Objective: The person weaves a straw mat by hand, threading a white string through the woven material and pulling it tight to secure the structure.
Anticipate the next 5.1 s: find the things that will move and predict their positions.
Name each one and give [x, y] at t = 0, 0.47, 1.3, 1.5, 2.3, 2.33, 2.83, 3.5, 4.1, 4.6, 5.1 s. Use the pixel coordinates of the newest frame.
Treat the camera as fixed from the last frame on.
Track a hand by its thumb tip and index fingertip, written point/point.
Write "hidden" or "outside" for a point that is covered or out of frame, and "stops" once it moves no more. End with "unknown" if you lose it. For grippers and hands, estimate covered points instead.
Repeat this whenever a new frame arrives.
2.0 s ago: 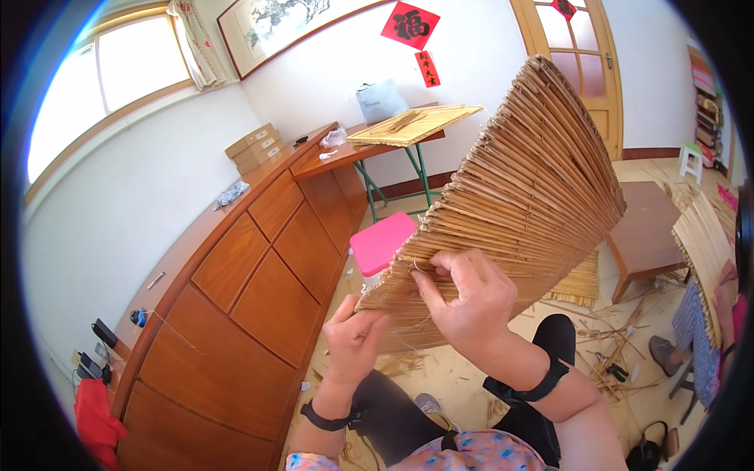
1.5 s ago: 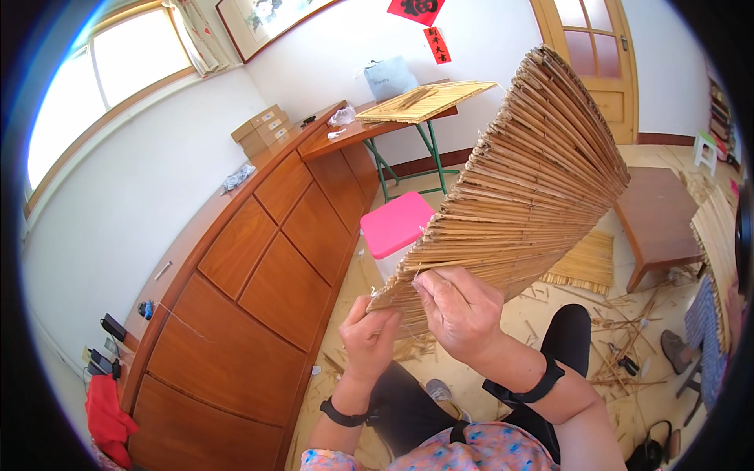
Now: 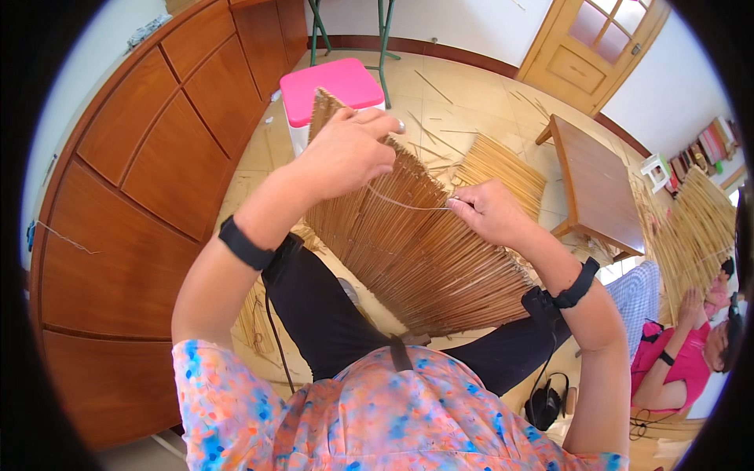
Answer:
large woven straw mat: [406, 241] [423, 247] [423, 226] [421, 221] [428, 236] [426, 235] [421, 233] [414, 225] [412, 223] [410, 223] [408, 218]
needle with white string: [398, 204] [406, 238] [444, 224] [446, 223] [399, 230] [401, 228] [401, 225] [448, 226] stops
left hand: [384, 167]/[378, 164] [352, 223]/[357, 229] [425, 233]/[425, 234] [431, 235]/[427, 235] [355, 230]/[365, 227] [359, 229]/[368, 226] [357, 231]/[367, 231] [432, 245]/[439, 236] stops
right hand: [453, 206]/[464, 212] [463, 223]/[474, 231] [475, 218]/[488, 233] [477, 219]/[489, 235] [483, 218]/[494, 235] [481, 218]/[492, 236] [474, 215]/[489, 233] [469, 216]/[483, 235] [466, 217]/[477, 235] [464, 218]/[474, 236] [459, 218]/[475, 235]

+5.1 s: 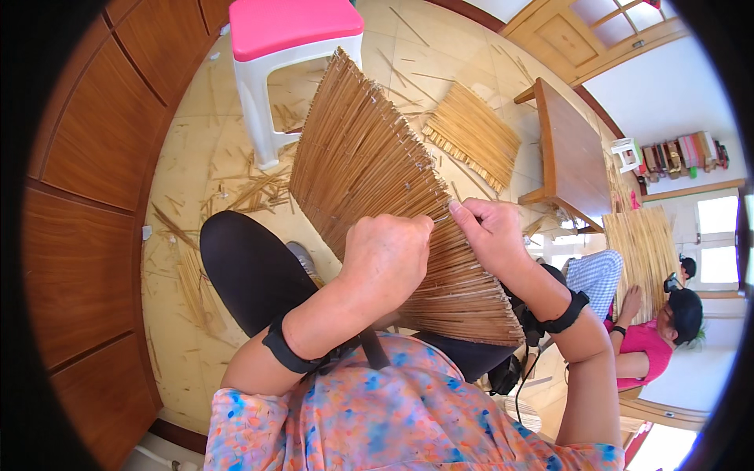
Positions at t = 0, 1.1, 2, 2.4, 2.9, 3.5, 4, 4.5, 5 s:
large woven straw mat: [383, 198] [345, 261] [344, 266] [346, 265] [345, 265] [345, 265] [343, 263] [347, 272] [530, 286]
needle with white string: [441, 218] [317, 339] [313, 353] [312, 351] [314, 350] [319, 346] [352, 301] [359, 296] [322, 411]
left hand: [420, 237]/[422, 233] [306, 342]/[311, 338] [306, 358]/[307, 355] [306, 365]/[315, 343] [304, 366]/[315, 341] [316, 347]/[319, 342] [327, 319]/[324, 314] [278, 274]/[296, 261] unknown
right hand: [453, 206]/[467, 228] [385, 345]/[367, 322] [383, 351]/[363, 321] [382, 351]/[365, 322] [380, 353]/[363, 325] [382, 351]/[364, 325] [393, 352]/[371, 315] [420, 355]/[403, 332] [643, 274]/[646, 251]

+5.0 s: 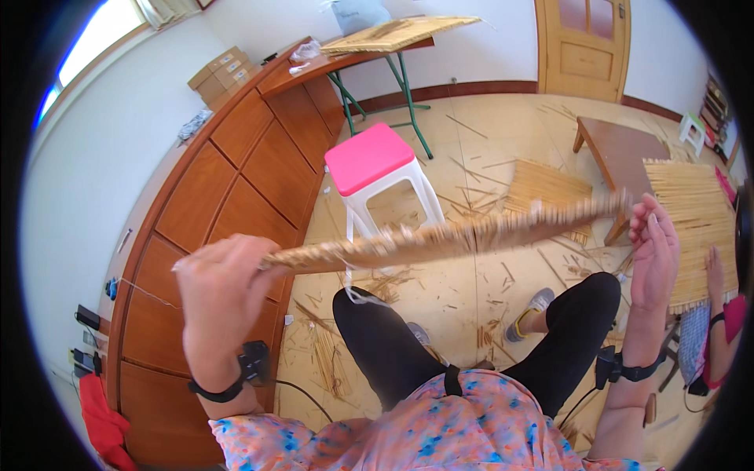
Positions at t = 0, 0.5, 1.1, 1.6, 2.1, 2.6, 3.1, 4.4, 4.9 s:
large woven straw mat: [442, 239] [362, 142] [408, 231] [417, 243] [421, 240] [424, 239] [439, 242] [458, 259] [423, 244]
needle with white string: [351, 283] hidden hidden hidden [448, 296] [449, 302] [458, 252] [468, 249] [419, 253]
left hand: [276, 268]/[265, 257] [245, 222]/[242, 213] [385, 303]/[388, 290] [434, 307]/[434, 300] [445, 299]/[444, 297] [442, 284]/[446, 284] [452, 216]/[460, 218] [481, 204]/[484, 207] [393, 206]/[399, 208]
right hand: [650, 218]/[643, 197] [531, 255]/[519, 250] [459, 288]/[457, 294] [453, 301]/[454, 306] [451, 302]/[451, 299] [451, 305]/[448, 308] [447, 305]/[447, 312] [434, 312]/[435, 319] [453, 302]/[447, 310]

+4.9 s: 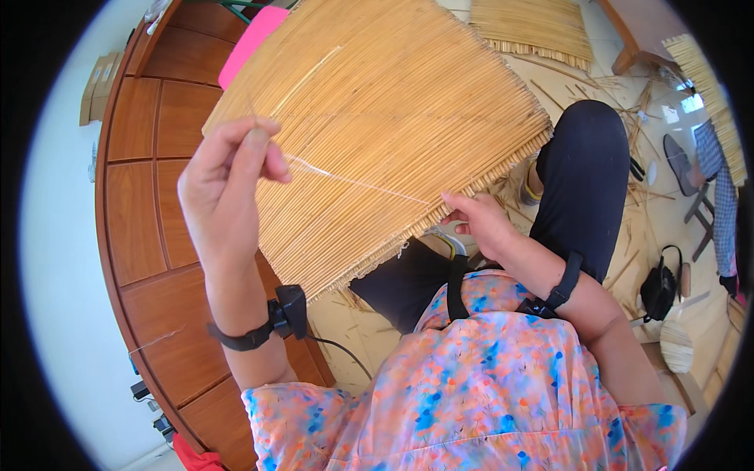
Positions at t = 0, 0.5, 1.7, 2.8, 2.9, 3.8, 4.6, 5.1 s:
large woven straw mat: [371, 127] [379, 120] [385, 113] [389, 112] [389, 112] [386, 112] [391, 99] [215, 96]
needle with white string: [342, 179] [398, 191] [405, 196] [404, 196] [405, 195] [399, 195] [374, 204] [166, 138]
left hand: [257, 132]/[273, 125] [339, 208]/[345, 201] [393, 229]/[401, 221] [391, 231]/[400, 222] [392, 229]/[400, 222] [388, 230]/[396, 223] [336, 192]/[357, 184] [130, 137]/[148, 116]
right hand: [441, 196]/[437, 204] [446, 191]/[442, 200] [438, 202]/[436, 200] [438, 203]/[436, 203] [438, 204]/[436, 204] [434, 203]/[433, 204] [435, 153]/[416, 159] [231, 5]/[258, 68]

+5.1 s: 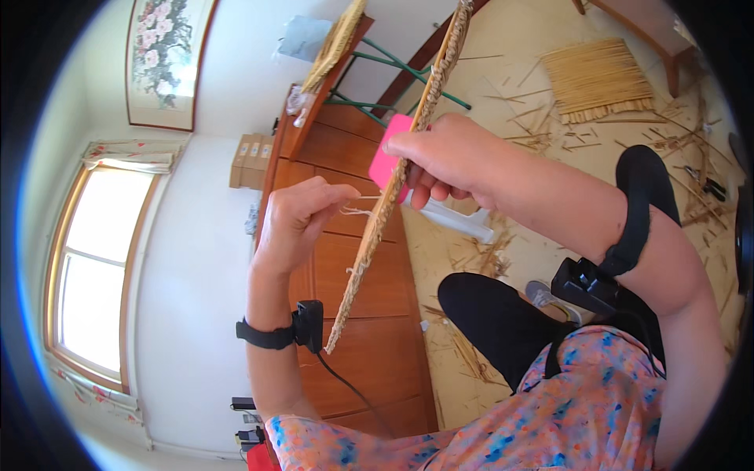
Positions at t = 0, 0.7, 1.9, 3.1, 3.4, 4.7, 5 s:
large woven straw mat: [392, 188] [358, 176] [494, 161] [504, 200] [495, 220] [533, 197] [533, 196]
needle with white string: [359, 206] [312, 184] [525, 259] [467, 179] [450, 197] [485, 181] [487, 161]
left hand: [336, 201]/[350, 193] [292, 180]/[303, 170] [474, 236]/[495, 226] [456, 186]/[458, 180] [442, 203]/[445, 196] [470, 192]/[476, 190] [485, 180]/[486, 178]
right hand: [393, 149]/[410, 177] [330, 114]/[339, 133] [557, 142]/[564, 167] [449, 137]/[477, 151] [475, 193]/[473, 194] [543, 174]/[536, 152] [537, 165]/[533, 147]

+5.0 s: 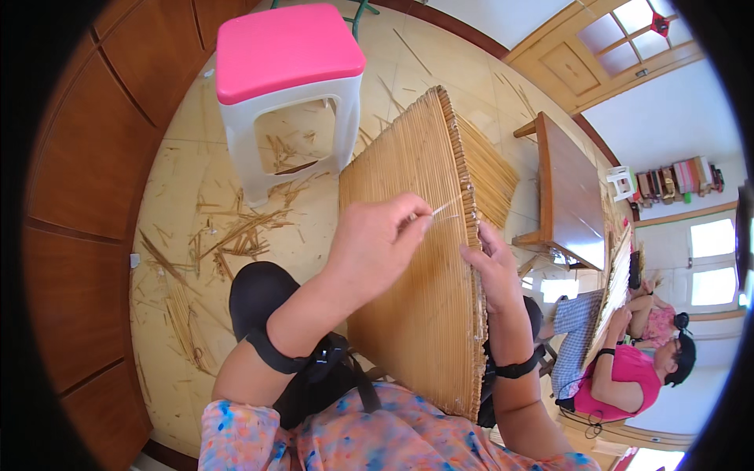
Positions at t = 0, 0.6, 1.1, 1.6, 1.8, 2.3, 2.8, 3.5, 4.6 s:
large woven straw mat: [418, 259] [425, 245] [429, 240] [430, 238] [430, 237] [411, 260] [373, 252] [372, 242] [369, 239]
needle with white string: [445, 208] [445, 219] [450, 222] [450, 223] [449, 223] [391, 226] [293, 269] [294, 267] [289, 283]
left hand: [418, 221]/[418, 218] [423, 228]/[418, 226] [426, 238]/[432, 229] [425, 239]/[433, 230] [424, 236]/[431, 228] [366, 243]/[370, 235] [278, 265]/[283, 252] [281, 264]/[286, 249] [283, 261]/[288, 255]
right hand: [462, 247]/[461, 219] [470, 258]/[460, 227] [472, 266]/[463, 228] [472, 267]/[461, 226] [471, 266]/[460, 226] [409, 272]/[405, 225] [342, 298]/[343, 239] [343, 301]/[342, 239] [342, 307]/[339, 242]

